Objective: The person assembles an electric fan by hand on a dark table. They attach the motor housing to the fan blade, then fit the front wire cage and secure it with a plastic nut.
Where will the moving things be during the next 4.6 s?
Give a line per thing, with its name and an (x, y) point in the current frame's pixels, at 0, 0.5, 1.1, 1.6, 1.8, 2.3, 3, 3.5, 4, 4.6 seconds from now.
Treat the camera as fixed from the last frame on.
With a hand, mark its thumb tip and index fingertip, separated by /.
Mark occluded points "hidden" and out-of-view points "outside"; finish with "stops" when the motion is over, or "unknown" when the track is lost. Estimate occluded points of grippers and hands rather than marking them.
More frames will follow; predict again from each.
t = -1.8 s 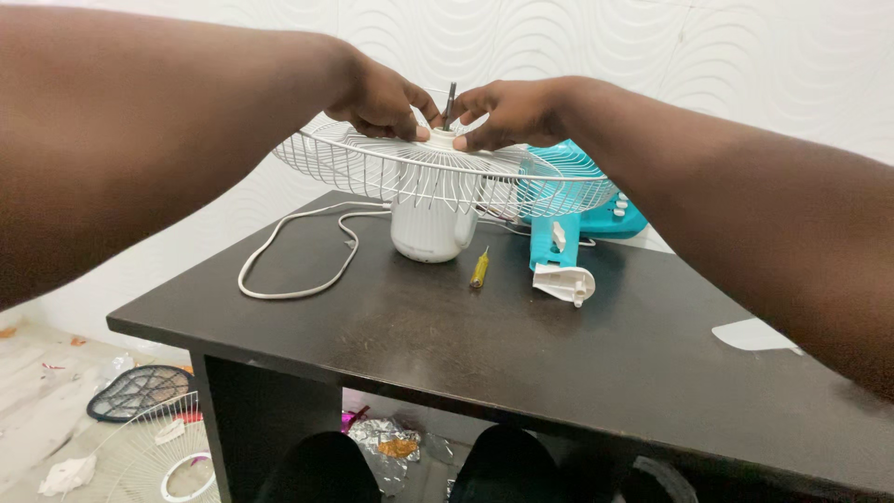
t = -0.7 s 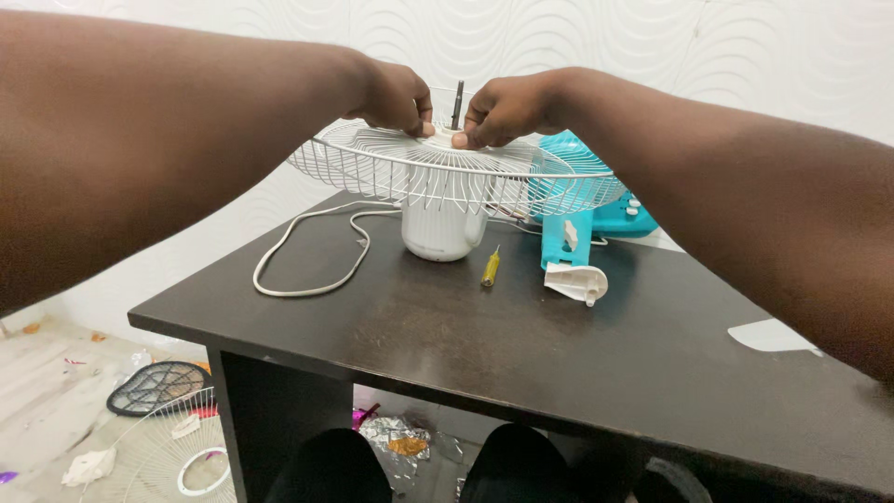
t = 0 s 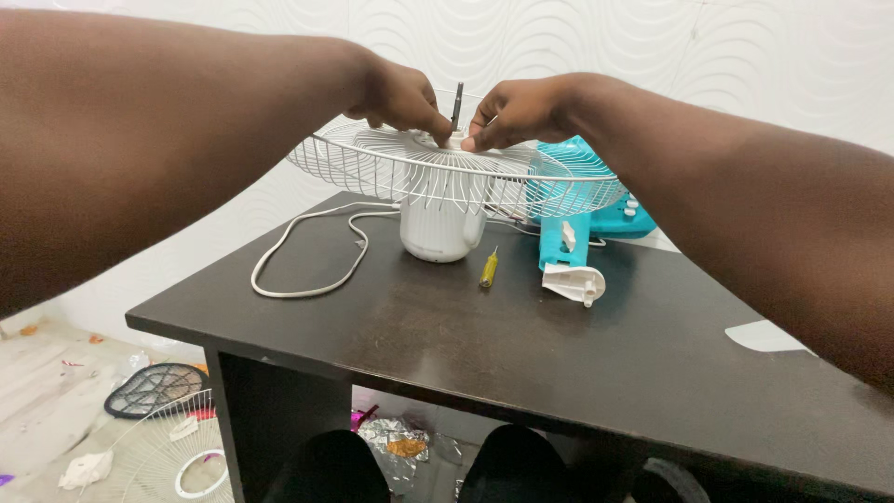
right hand: (466, 152)/(478, 149) (469, 152)/(474, 145) (477, 152)/(462, 124) (479, 144)/(458, 124) (480, 146)/(457, 123) (484, 149)/(467, 127) (470, 156)/(472, 143) stops

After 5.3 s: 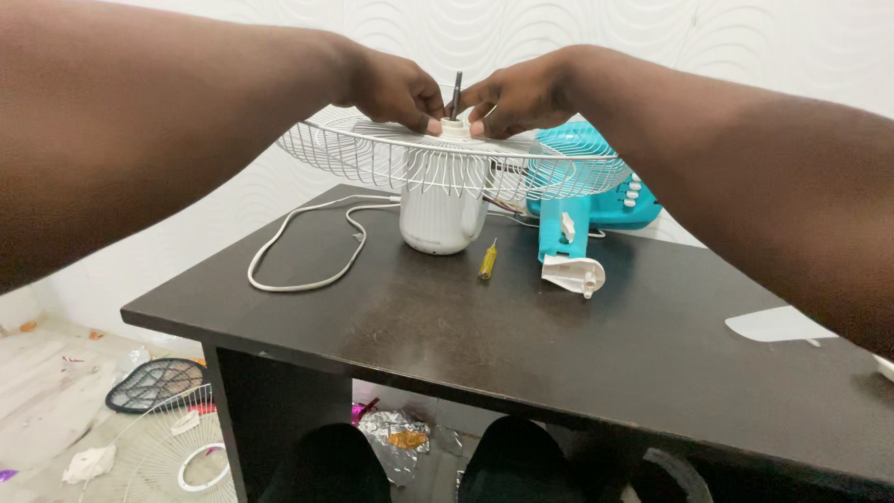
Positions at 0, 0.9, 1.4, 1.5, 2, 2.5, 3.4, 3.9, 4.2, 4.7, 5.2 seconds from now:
left hand: (440, 134)/(432, 118) (437, 137)/(427, 122) (428, 133)/(428, 124) (428, 132)/(427, 123) (429, 132)/(426, 123) (425, 131)/(424, 124) (428, 147)/(442, 112) (456, 128)/(446, 117) (445, 133)/(436, 125) (444, 154)/(439, 126) (451, 166)/(442, 123)
right hand: (476, 138)/(457, 113) (455, 139)/(447, 112) (454, 143)/(446, 118) (455, 142)/(448, 119) (472, 147)/(453, 122) (471, 145)/(450, 119) (463, 148)/(451, 116) (464, 153)/(461, 128) (457, 157)/(453, 130) (452, 164)/(458, 131) (458, 183)/(473, 133)

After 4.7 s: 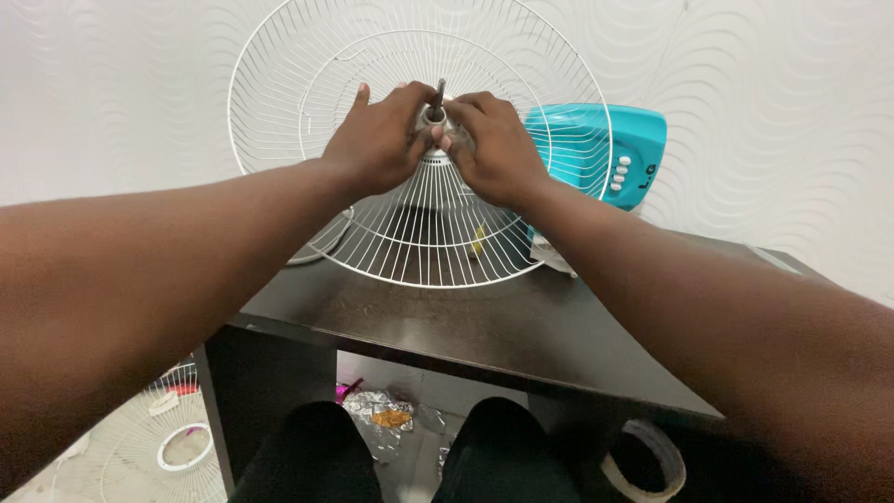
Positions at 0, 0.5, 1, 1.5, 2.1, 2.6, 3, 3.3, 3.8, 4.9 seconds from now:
white wire fan cage: (426, 133) (436, 134) (439, 129) (439, 123) (439, 121) (444, 119) (444, 123) (443, 125) (443, 132) (443, 132)
white fan motor housing: (432, 172) (438, 172) (442, 169) (444, 163) (446, 161) (451, 159) (453, 164) (454, 166) hidden (455, 166)
left hand: (433, 130)/(427, 101) (440, 143)/(430, 99) (440, 144)/(430, 98) (439, 141)/(427, 92) (440, 138)/(427, 91) (447, 139)/(428, 89) (450, 141)/(430, 92) (453, 141)/(432, 91) (496, 137)/(472, 65) (681, 215)/(686, 173)
right hand: (441, 140)/(447, 107) (447, 160)/(462, 109) (450, 160)/(467, 106) (462, 153)/(474, 119) (461, 163)/(477, 123) (465, 171)/(482, 130) (470, 176)/(482, 139) (472, 183)/(483, 147) (508, 176)/(519, 147) (679, 216)/(678, 213)

